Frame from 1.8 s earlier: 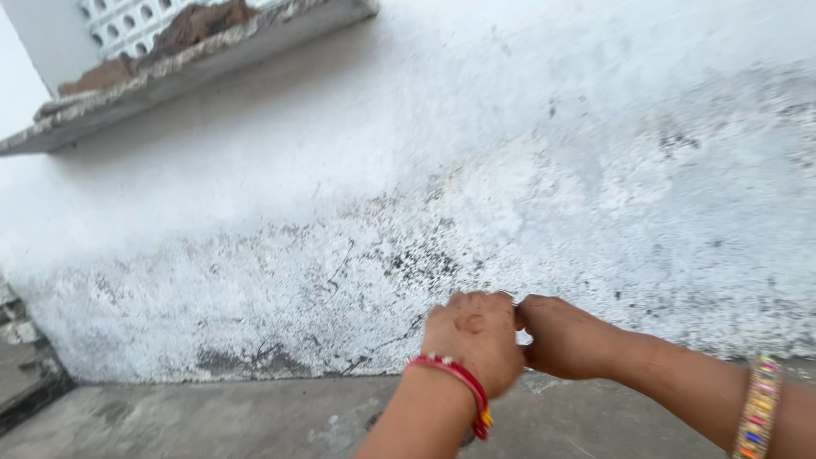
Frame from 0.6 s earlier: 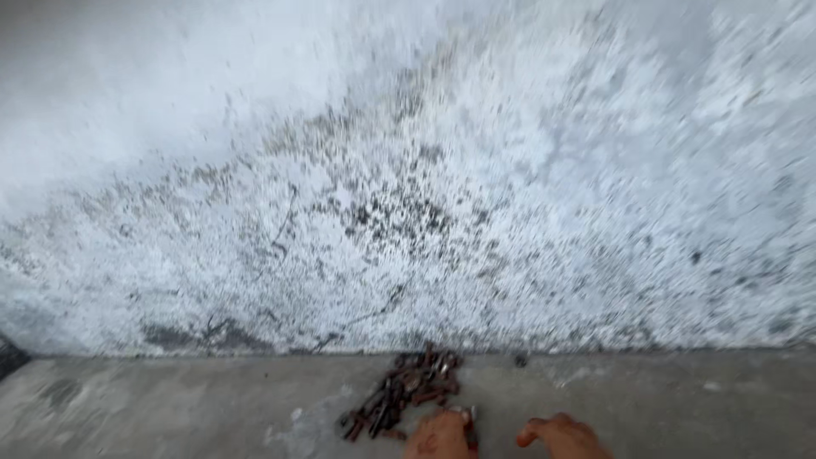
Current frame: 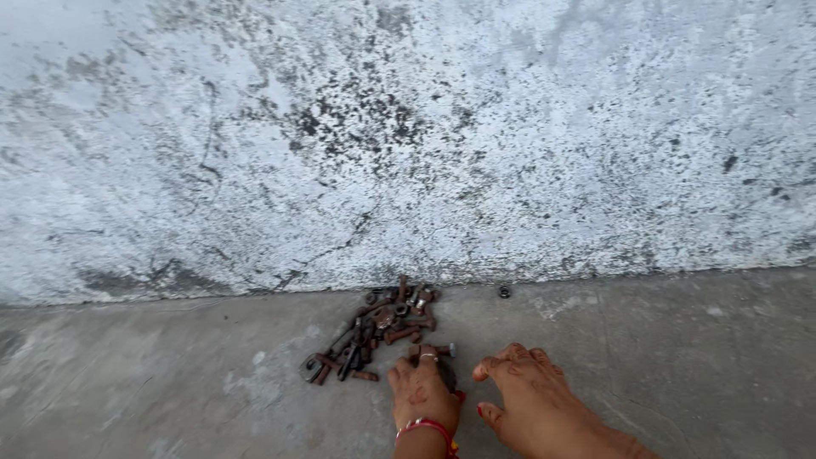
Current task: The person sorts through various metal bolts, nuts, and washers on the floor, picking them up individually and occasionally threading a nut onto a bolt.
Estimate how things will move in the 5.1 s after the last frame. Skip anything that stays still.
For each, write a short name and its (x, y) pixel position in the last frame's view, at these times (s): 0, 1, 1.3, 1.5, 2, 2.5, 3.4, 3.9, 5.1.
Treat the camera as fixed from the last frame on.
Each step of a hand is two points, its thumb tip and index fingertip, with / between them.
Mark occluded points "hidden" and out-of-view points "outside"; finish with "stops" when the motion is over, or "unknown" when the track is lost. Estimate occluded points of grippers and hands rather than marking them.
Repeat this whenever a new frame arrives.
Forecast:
toothed metal gear: (445, 376) (270, 455) outside outside outside hidden hidden hidden hidden
thick rusty bolt with nut: (436, 351) (436, 351) (436, 351) (436, 351) (436, 351) (436, 351) (436, 351) (436, 351) (374, 400)
left hand: (460, 400)/(429, 356) outside outside outside outside outside outside/(314, 439) (472, 387)/(470, 367) (359, 402)/(360, 397)
right hand: (483, 411)/(482, 380) outside/(285, 429) outside outside outside outside (402, 417)/(399, 385) (505, 342)/(494, 322) (385, 395)/(390, 416)

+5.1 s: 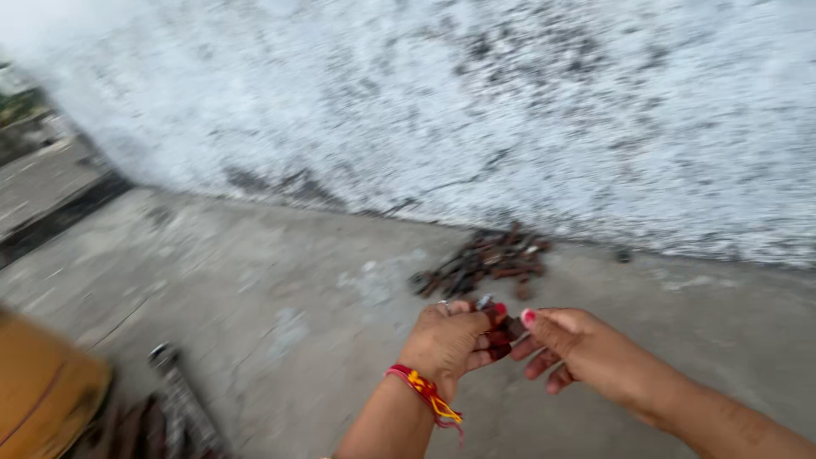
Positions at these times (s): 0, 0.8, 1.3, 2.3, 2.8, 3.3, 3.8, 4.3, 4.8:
thick rusty bolt with nut: (500, 321) (217, 368) (138, 395) (129, 443) stops
large rusty hex nut: (523, 292) (523, 292) (523, 292) (523, 292) (523, 292) (507, 299) (491, 307) hidden hidden
left hand: (493, 315)/(494, 312) (190, 354)/(197, 337) (110, 412)/(103, 403) (209, 367)/(208, 360) (393, 347)/(388, 329) (412, 342)/(419, 332) (387, 346)/(391, 328) (238, 353)/(242, 341) (111, 387)/(114, 379)
right hand: (523, 314)/(515, 338) (209, 368)/(210, 387) (141, 405)/(160, 415) (233, 358)/(244, 360) (406, 316)/(407, 317) (503, 306)/(498, 284) (482, 315)/(484, 298) (270, 361)/(279, 353) (139, 392)/(123, 407)

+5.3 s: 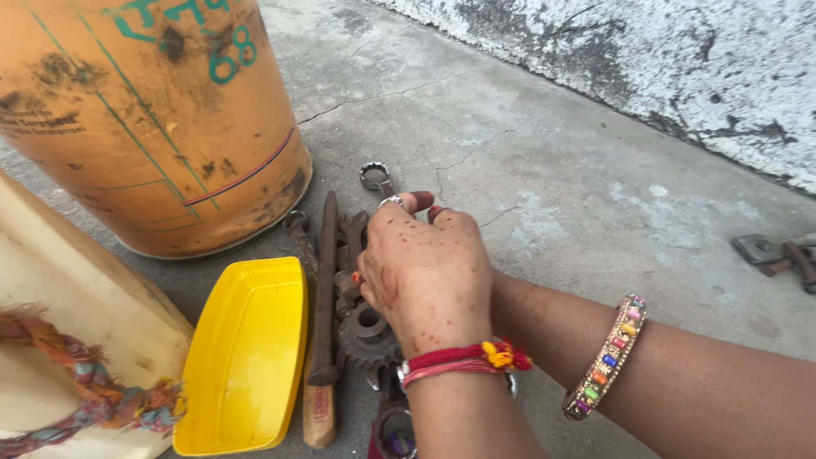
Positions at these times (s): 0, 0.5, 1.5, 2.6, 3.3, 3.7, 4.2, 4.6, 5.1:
short rusty bolt: outside outside outside hidden (383, 252) stops
left hand: (440, 213)/(423, 199) (572, 219)/(553, 205) outside (427, 212)/(410, 202) (528, 209)/(519, 198) (813, 310)/(802, 301) outside outside outside
right hand: (401, 223)/(389, 225) (537, 260)/(544, 270) outside (380, 239)/(361, 248) (497, 226)/(492, 235) (742, 325)/(754, 293) outside outside outside

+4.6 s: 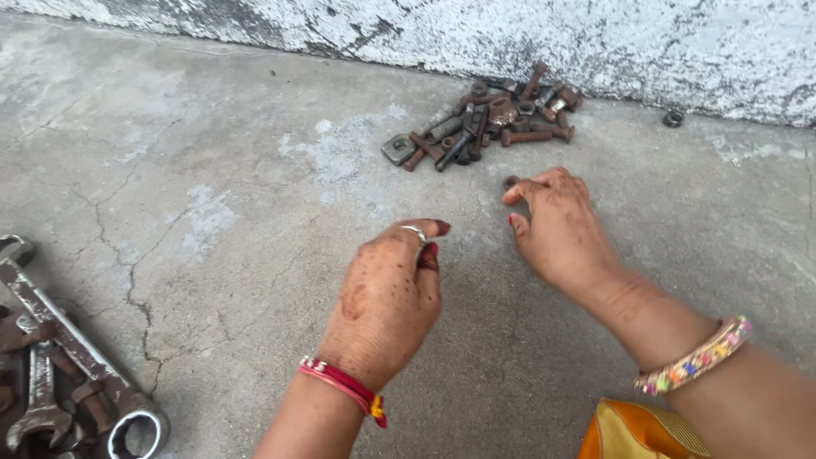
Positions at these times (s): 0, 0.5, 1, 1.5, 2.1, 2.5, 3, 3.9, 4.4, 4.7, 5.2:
small rusty nut: (511, 184) (485, 236) (245, 319) hidden hidden hidden hidden hidden hidden hidden hidden
dark steel nut: (672, 119) (672, 119) (672, 119) (672, 119) (672, 119) (672, 119) (672, 119) (711, 97) (778, 149) (630, 236) hidden
left hand: (423, 263)/(436, 238) (408, 263)/(422, 237) (172, 281)/(193, 268) (22, 288)/(47, 285) (228, 229)/(238, 225) (353, 263)/(358, 248) (729, 152)/(734, 135) (729, 112)/(699, 115) (789, 168)/(787, 136) (404, 241)/(409, 228) (122, 302)/(118, 284)
right hand: (521, 227)/(516, 204) (474, 253)/(477, 243) (238, 318)/(233, 333) (7, 343)/outside (273, 265)/(278, 265) (770, 149)/(745, 149) outside outside (784, 109)/(704, 137) (624, 228)/(608, 224) (242, 335)/(246, 328)

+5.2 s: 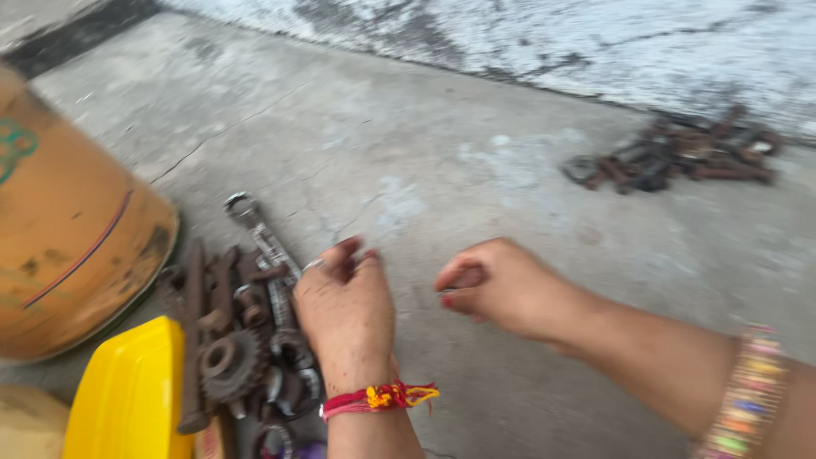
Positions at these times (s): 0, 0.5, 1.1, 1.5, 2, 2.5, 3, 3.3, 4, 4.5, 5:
left hand: (375, 252)/(363, 238) (311, 272)/(292, 260) (543, 206)/(536, 177) (622, 237)/(630, 208) (603, 229)/(611, 205) (477, 204)/(472, 184) (308, 239)/(299, 226) (307, 244)/(298, 228) (547, 231)/(547, 200) (558, 232)/(555, 195) (423, 216)/(403, 195)
right hand: (446, 299)/(442, 295) (332, 297)/(323, 286) (540, 210)/(533, 200) (676, 189)/(648, 134) (705, 186)/(690, 159) (580, 178)/(585, 146) (328, 253)/(330, 252) (323, 258)/(314, 257) (534, 199)/(534, 184) (596, 203)/(600, 191) (466, 219)/(469, 211)

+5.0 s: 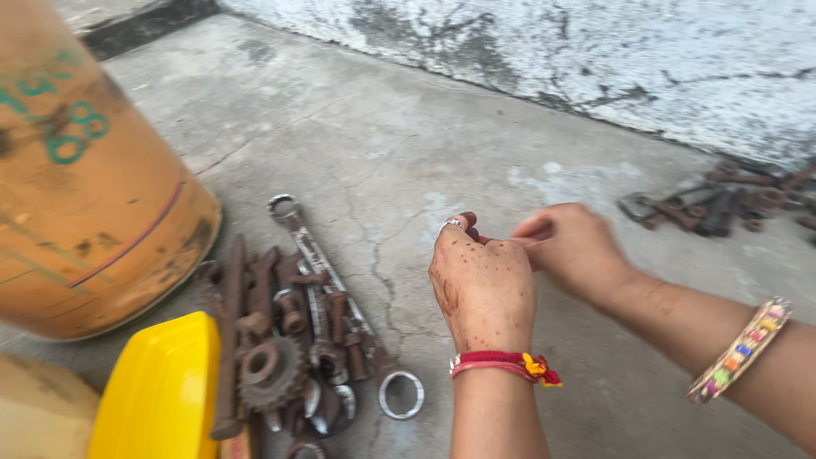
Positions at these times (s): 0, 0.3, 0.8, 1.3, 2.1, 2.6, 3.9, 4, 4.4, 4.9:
rusty hex-head bolt: (675, 214) (675, 214) (675, 214) (602, 233) (491, 262) hidden (323, 309) stops
square metal washer: (639, 207) (639, 207) (639, 207) (639, 207) (639, 207) (639, 207) hidden hidden hidden (543, 192)
left hand: (489, 242)/(466, 218) (356, 245)/(328, 228) (348, 258)/(331, 240) (587, 263)/(589, 235) (450, 241)/(444, 230) (315, 250)/(307, 226) (579, 269)/(581, 254) (573, 268)/(575, 250) (555, 247)/(551, 229) (538, 235)/(492, 200)
right hand: (519, 250)/(523, 243) (365, 275)/(363, 279) (341, 293)/(332, 294) (618, 234)/(614, 206) (489, 276)/(487, 264) (301, 282)/(304, 276) (654, 238)/(624, 206) (653, 235)/(627, 205) (648, 222)/(636, 211) (558, 205)/(541, 183)

